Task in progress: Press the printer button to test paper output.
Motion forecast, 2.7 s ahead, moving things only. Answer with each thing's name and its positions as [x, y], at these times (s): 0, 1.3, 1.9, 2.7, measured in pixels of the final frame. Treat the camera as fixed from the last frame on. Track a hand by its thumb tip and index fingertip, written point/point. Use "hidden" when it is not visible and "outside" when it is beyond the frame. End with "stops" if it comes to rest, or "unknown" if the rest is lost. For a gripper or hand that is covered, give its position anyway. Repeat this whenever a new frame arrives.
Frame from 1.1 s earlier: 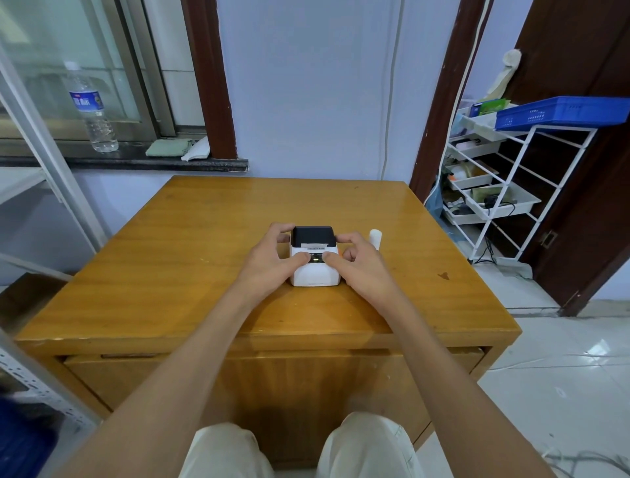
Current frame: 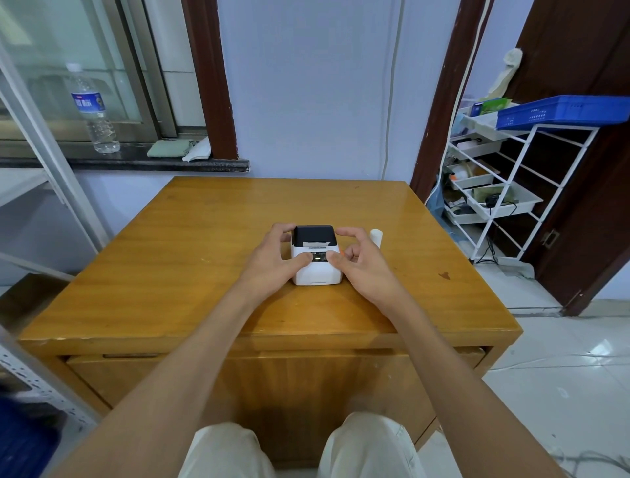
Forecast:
left hand: [308, 255]/[295, 225] [312, 254]/[299, 224] [318, 257]/[296, 221] [305, 282]/[290, 230]

